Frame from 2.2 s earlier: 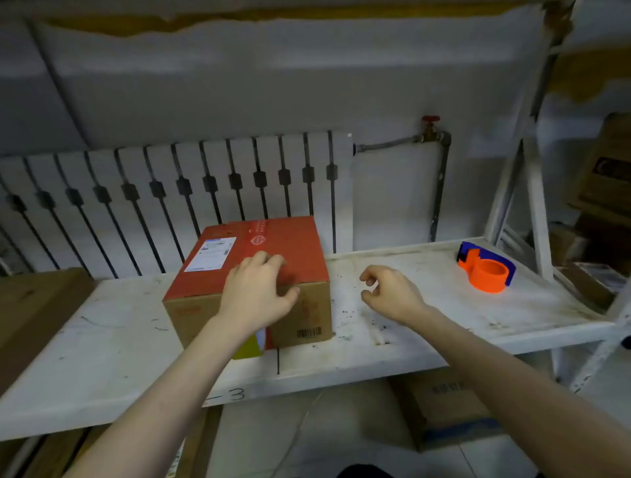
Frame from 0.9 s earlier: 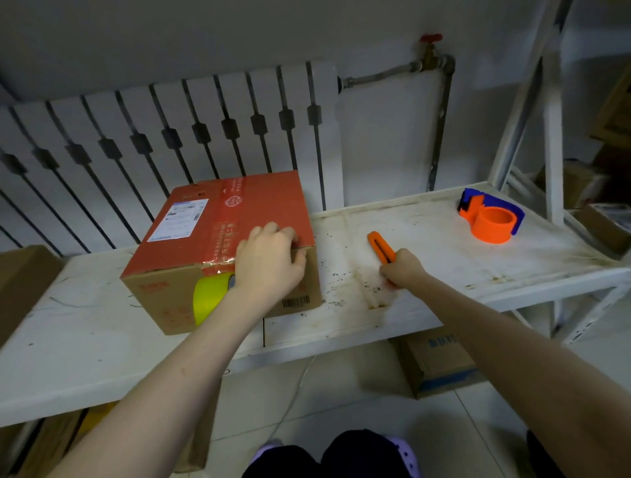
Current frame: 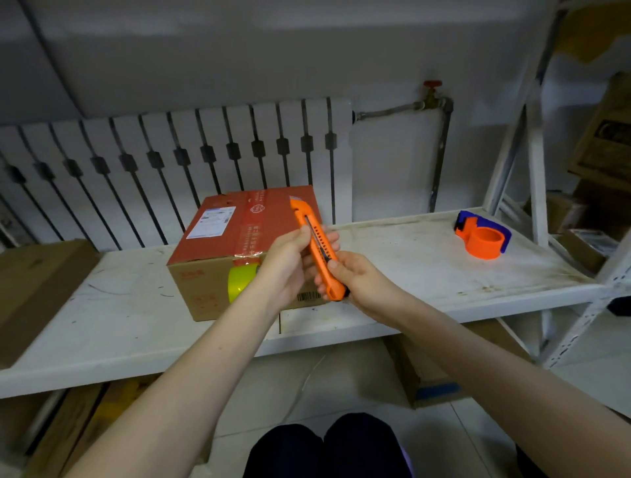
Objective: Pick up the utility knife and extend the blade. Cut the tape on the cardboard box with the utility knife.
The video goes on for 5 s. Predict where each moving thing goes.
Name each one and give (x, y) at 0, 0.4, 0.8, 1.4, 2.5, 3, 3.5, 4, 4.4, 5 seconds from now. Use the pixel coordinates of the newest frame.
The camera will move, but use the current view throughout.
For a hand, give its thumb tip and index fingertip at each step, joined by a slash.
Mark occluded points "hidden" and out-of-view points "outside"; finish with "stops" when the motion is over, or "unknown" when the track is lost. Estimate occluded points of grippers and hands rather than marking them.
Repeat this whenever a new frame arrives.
orange utility knife: (318, 248) (315, 262) (317, 273) (300, 228) (243, 237) (257, 222) (279, 228) (288, 234) (286, 232) (268, 251)
roll of yellow tape: (243, 283) (243, 283) (243, 283) (243, 283) (246, 302) (251, 317) (249, 313) (247, 323) stops
left hand: (306, 224)/(328, 228) (296, 234)/(319, 233) (299, 246)/(322, 246) (245, 237)/(242, 239) (250, 271)/(242, 290) (254, 282)/(240, 292) (256, 292)/(255, 287) (253, 284)/(252, 294) (258, 285)/(250, 293) (251, 285)/(247, 292)
right hand: (325, 259)/(314, 270) (323, 266)/(315, 278) (324, 276)/(317, 289) (303, 242)/(302, 247) (253, 243)/(261, 245) (265, 232)/(269, 229) (282, 231)/(290, 210) (246, 256)/(251, 250) (256, 234)/(257, 224) (261, 251)/(274, 243)

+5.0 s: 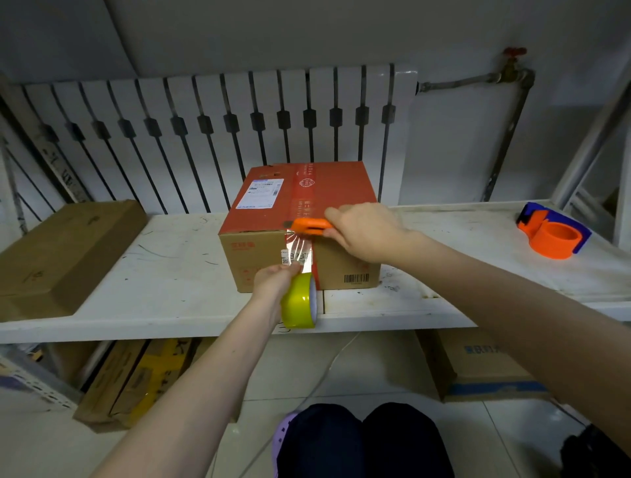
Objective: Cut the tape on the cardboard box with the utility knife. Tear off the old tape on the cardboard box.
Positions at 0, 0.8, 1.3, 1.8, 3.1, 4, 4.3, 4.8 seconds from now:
orange utility knife: (325, 228) (318, 247) (307, 249) (323, 248) (363, 203) (355, 197) stops
roll of yellow tape: (299, 301) (299, 301) (296, 299) (288, 313) (332, 292) (326, 213) (286, 175) (257, 194)
left hand: (302, 262)/(298, 268) (304, 262)/(296, 269) (303, 262)/(300, 266) (296, 276)/(291, 280) (342, 253)/(339, 261) (340, 193)/(278, 157) (293, 188)/(261, 120) (276, 207)/(276, 175)
right hand: (319, 228)/(332, 220) (338, 231)/(328, 227) (330, 236)/(323, 241) (341, 236)/(338, 238) (351, 208)/(353, 221) (340, 168)/(340, 172) (339, 193)/(341, 181) (325, 231)/(315, 217)

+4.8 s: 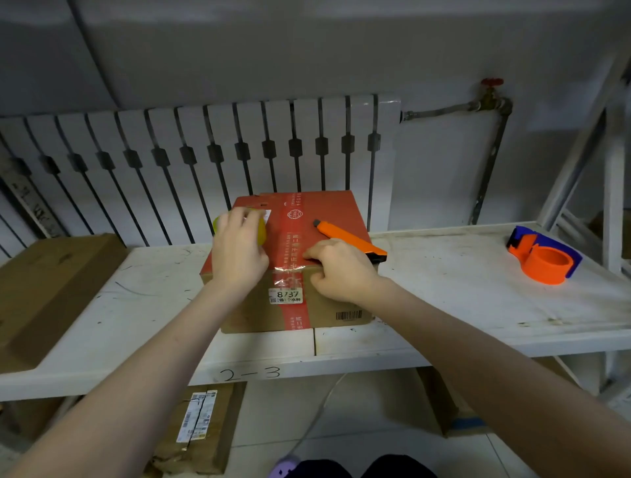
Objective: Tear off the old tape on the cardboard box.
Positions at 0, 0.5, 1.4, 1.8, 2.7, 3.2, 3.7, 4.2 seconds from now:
left hand: (261, 244)/(260, 211) (282, 273)/(281, 253) (285, 286)/(281, 258) (296, 288)/(279, 261) (276, 286)/(280, 254) (273, 288)/(279, 258) (284, 282)/(280, 262) (294, 286)/(282, 258)
right hand: (313, 269)/(303, 253) (280, 271)/(306, 253) (297, 290)/(310, 261) (310, 281)/(307, 258) (285, 287)/(305, 255) (304, 279)/(309, 261) (286, 265)/(305, 254) (291, 268)/(305, 253)

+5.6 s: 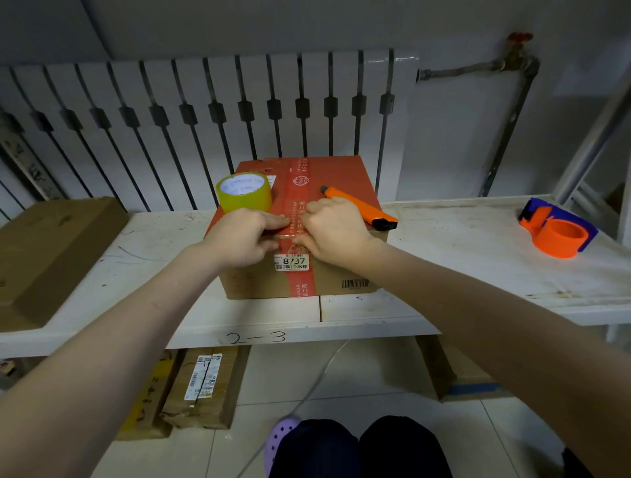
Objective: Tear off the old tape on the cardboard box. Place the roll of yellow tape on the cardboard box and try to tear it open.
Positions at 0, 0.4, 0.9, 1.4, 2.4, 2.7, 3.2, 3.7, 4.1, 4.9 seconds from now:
roll of yellow tape: (244, 193) (244, 193) (251, 193) (264, 192) (335, 209) (346, 220) (352, 243) (359, 247) (353, 239) (350, 229)
left hand: (277, 243)/(287, 217) (285, 239)/(288, 217) (255, 186)/(261, 173) (265, 210)/(262, 193) (323, 236)/(332, 202) (341, 254)/(347, 228) (365, 257)/(376, 235) (374, 250)/(384, 227) (369, 257)/(375, 227) (370, 247)/(376, 225)
right hand: (292, 234)/(310, 222) (312, 264)/(320, 236) (308, 215)/(309, 217) (323, 190)/(313, 179) (371, 211)/(368, 181) (369, 216)/(358, 188) (362, 240)/(356, 217) (373, 239)/(372, 236) (379, 228)/(380, 227) (372, 239)/(381, 214)

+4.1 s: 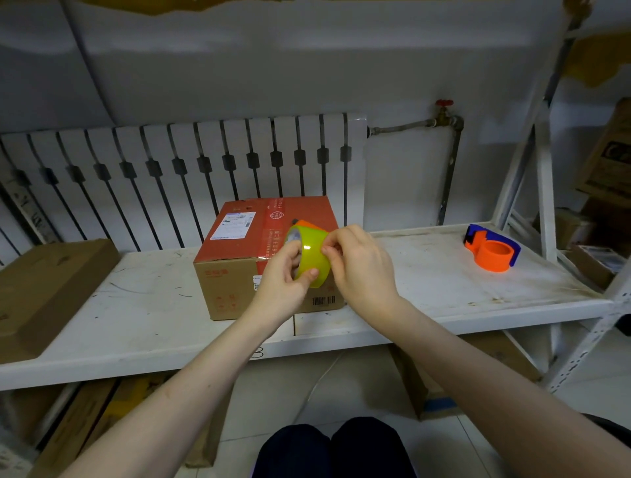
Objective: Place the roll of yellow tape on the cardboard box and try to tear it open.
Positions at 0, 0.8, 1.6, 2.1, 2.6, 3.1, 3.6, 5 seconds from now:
roll of yellow tape: (308, 255) (305, 247) (299, 242) (297, 252) (305, 257) (320, 289) (325, 319) (330, 316)
left hand: (319, 267)/(322, 245) (319, 260)/(322, 243) (320, 252)/(319, 238) (312, 262)/(310, 238) (323, 271)/(323, 252) (329, 302)/(314, 296) (328, 307)/(311, 291) (317, 281)/(321, 281)
right hand: (325, 245)/(327, 245) (321, 254)/(325, 235) (319, 246)/(323, 231) (326, 248)/(324, 234) (332, 245)/(331, 246) (330, 273)/(332, 280) (334, 275)/(331, 281) (345, 266)/(343, 270)

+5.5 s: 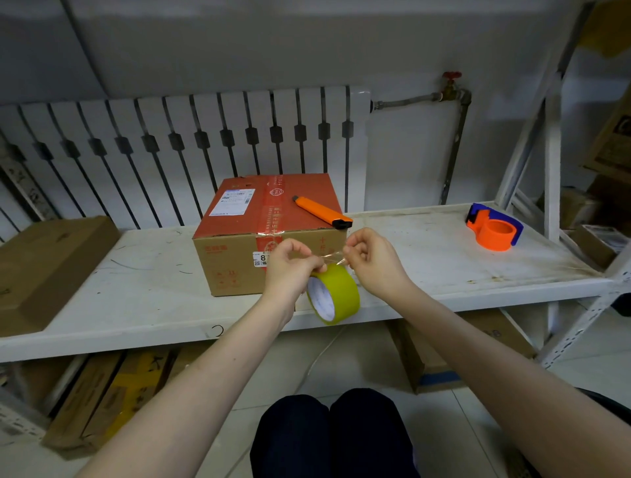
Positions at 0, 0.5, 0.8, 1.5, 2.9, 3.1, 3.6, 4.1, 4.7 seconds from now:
roll of yellow tape: (333, 294) (331, 293) (330, 301) (329, 308) (331, 307) (325, 300) (323, 289) (344, 276) (399, 260)
left hand: (321, 264)/(312, 255) (323, 262)/(330, 251) (330, 262)/(327, 253) (327, 265)/(326, 264) (325, 266)/(326, 272) (323, 264)/(326, 269) (304, 266)/(308, 264) (345, 268)/(338, 269) (370, 263)/(385, 260)
right hand: (347, 246)/(347, 245) (342, 261)/(341, 255) (339, 262)/(338, 257) (337, 270)/(339, 267) (344, 260)/(352, 278) (323, 292)/(336, 307) (333, 312)/(325, 296) (348, 301)/(343, 286) (406, 272)/(403, 262)

